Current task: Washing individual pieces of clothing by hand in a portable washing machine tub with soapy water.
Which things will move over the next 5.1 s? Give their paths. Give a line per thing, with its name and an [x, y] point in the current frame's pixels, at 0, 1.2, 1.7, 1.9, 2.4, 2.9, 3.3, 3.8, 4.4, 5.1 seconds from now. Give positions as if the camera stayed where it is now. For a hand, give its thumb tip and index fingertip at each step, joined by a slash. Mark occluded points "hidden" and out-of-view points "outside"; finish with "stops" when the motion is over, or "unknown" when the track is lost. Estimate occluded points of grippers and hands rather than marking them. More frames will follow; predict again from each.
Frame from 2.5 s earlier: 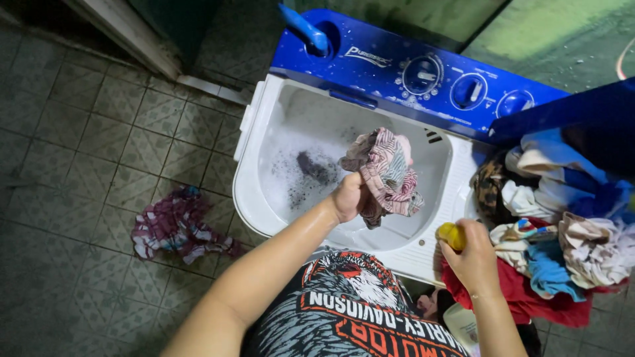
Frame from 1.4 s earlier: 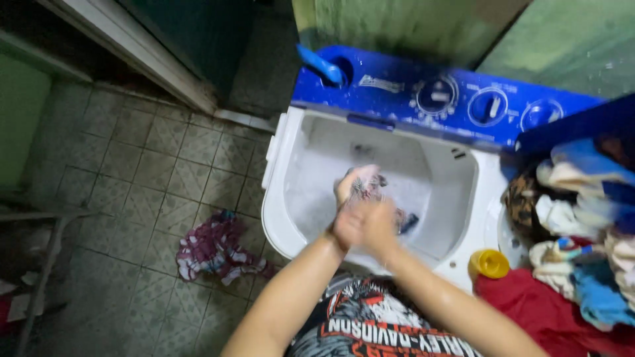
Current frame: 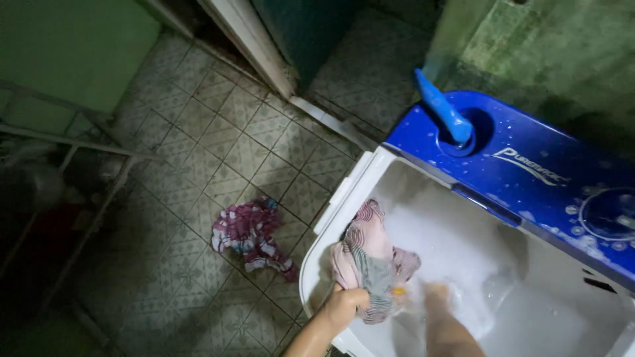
pink and grey striped garment: [369, 260] [417, 285] [420, 284] [413, 278] [409, 267] [394, 275] [432, 270] [429, 281] [410, 284] [433, 293]
left hand: [363, 293]/[370, 274] [424, 257]/[427, 255] [427, 252]/[443, 267] [380, 239]/[414, 251] [430, 270]/[447, 269] [409, 232]/[436, 252] [427, 253]/[442, 249] [405, 248]/[437, 262] [433, 264]/[432, 276] [432, 291]/[428, 273]
right hand: [408, 258]/[401, 257] [445, 273]/[445, 280] [461, 291]/[421, 281] [451, 295]/[443, 273] [418, 291]/[426, 301] [389, 322]/[402, 310] [443, 249]/[456, 245] [375, 322]/[380, 315] [413, 327]/[423, 331] [471, 272]/[457, 254]

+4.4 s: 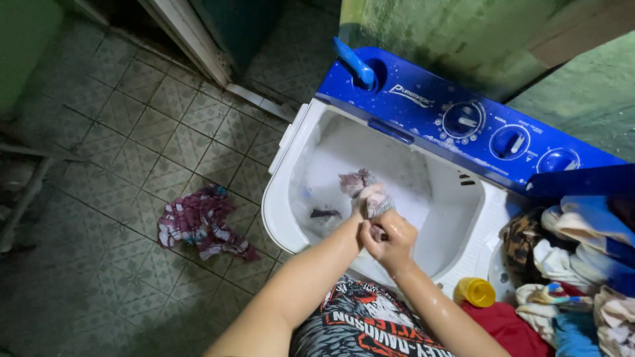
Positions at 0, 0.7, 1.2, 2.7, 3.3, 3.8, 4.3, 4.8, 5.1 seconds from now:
pink and grey striped garment: [369, 195] [386, 198] [370, 181] [384, 194] [389, 178] [384, 178] [386, 176] [386, 186] [402, 199]
left hand: [384, 184]/[385, 193] [385, 197]/[381, 189] [386, 174]/[395, 180] [375, 183]/[392, 177] [391, 179]/[391, 179] [385, 181]/[386, 172] [387, 154]/[393, 163] [393, 154]/[395, 152] [386, 180]/[377, 178]
right hand: [375, 214]/[382, 216] [407, 170]/[398, 165] [345, 231]/[348, 222] [336, 237]/[335, 212] [401, 189]/[406, 183] [400, 211]/[399, 194] [377, 187]/[386, 187] [389, 204]/[393, 182] [429, 194]/[420, 196]

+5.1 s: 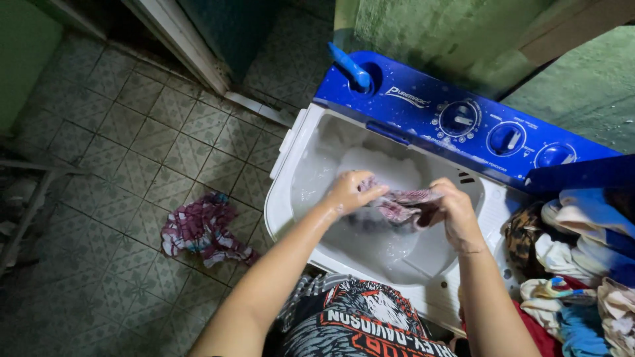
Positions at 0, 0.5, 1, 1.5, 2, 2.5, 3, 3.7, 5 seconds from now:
pink and grey striped garment: [402, 204] [408, 190] [395, 187] [397, 194] [376, 209] [400, 191] [383, 181] [372, 194] [385, 174]
left hand: [386, 186]/[376, 184] [385, 189]/[408, 215] [392, 182]/[407, 186] [392, 183]/[404, 188] [381, 168]/[390, 175] [390, 188]/[389, 176] [380, 191]/[399, 205] [374, 180]/[382, 185] [379, 189]/[366, 170]
right hand: [429, 199]/[420, 201] [412, 193]/[428, 170] [408, 191]/[415, 177] [422, 182]/[425, 169] [361, 240]/[377, 218] [406, 211]/[418, 180] [387, 188]/[385, 183] [367, 210]/[376, 211] [409, 167]/[412, 169]

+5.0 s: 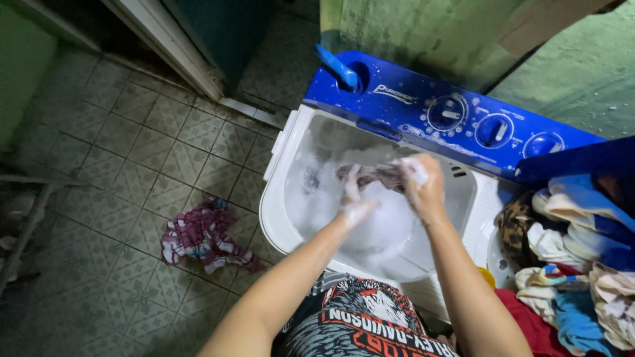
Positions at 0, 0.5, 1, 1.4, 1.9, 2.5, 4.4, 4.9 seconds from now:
pink and grey striped garment: [379, 176] [406, 193] [406, 186] [444, 200] [458, 157] [434, 201] hidden hidden
yellow patterned garment: [328, 144] [328, 144] [328, 144] [328, 144] [328, 144] [328, 144] [328, 144] [347, 162]
left hand: [374, 190]/[361, 173] [371, 188]/[385, 171] [425, 206]/[430, 179] [428, 206]/[437, 181] [435, 186]/[439, 172] [443, 198]/[454, 197] [348, 233]/[346, 226] [359, 228]/[356, 221]
right hand: [401, 167]/[404, 169] [458, 193]/[448, 197] [423, 197]/[404, 190] [462, 172]/[419, 153] [450, 169]/[470, 148] [390, 222]/[388, 222] [397, 188]/[396, 189] [383, 144]/[385, 144]

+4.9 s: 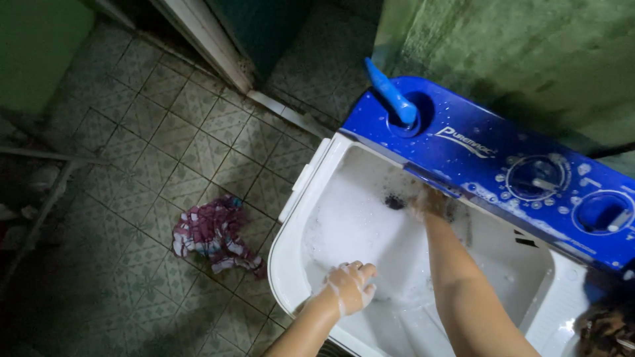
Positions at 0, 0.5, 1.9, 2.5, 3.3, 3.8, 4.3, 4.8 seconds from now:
yellow patterned garment: [351, 280] [387, 276] outside outside outside outside outside [440, 346]
left hand: [372, 288]/[371, 275] [369, 230]/[395, 238] [420, 288]/[418, 287] [443, 283]/[437, 247] [401, 243]/[434, 263] [420, 297]/[428, 289] [438, 285]/[445, 284] [418, 258]/[431, 252]
right hand: [419, 176]/[421, 173] [407, 269]/[407, 250] [529, 291]/[531, 283] [514, 326]/[476, 292] [437, 298]/[423, 273] outside/[540, 310] [495, 289]/[486, 258] outside/[552, 356]

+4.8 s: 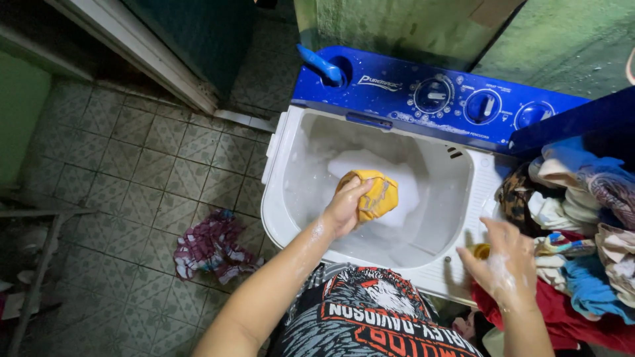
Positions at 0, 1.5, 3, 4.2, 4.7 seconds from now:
small yellow plastic cup: [480, 253] [472, 216] [478, 254] [477, 260] [477, 260]
yellow patterned garment: [372, 194] [428, 215] [419, 202] hidden [389, 188]
left hand: [370, 179]/[380, 175] [430, 198]/[450, 200] [419, 200]/[431, 190] [383, 160]/[399, 174] [383, 164]/[387, 179]
right hand: [459, 248]/[478, 220] [479, 229]/[465, 198] [468, 263]/[488, 241] [384, 154]/[382, 169] [385, 166]/[385, 175]

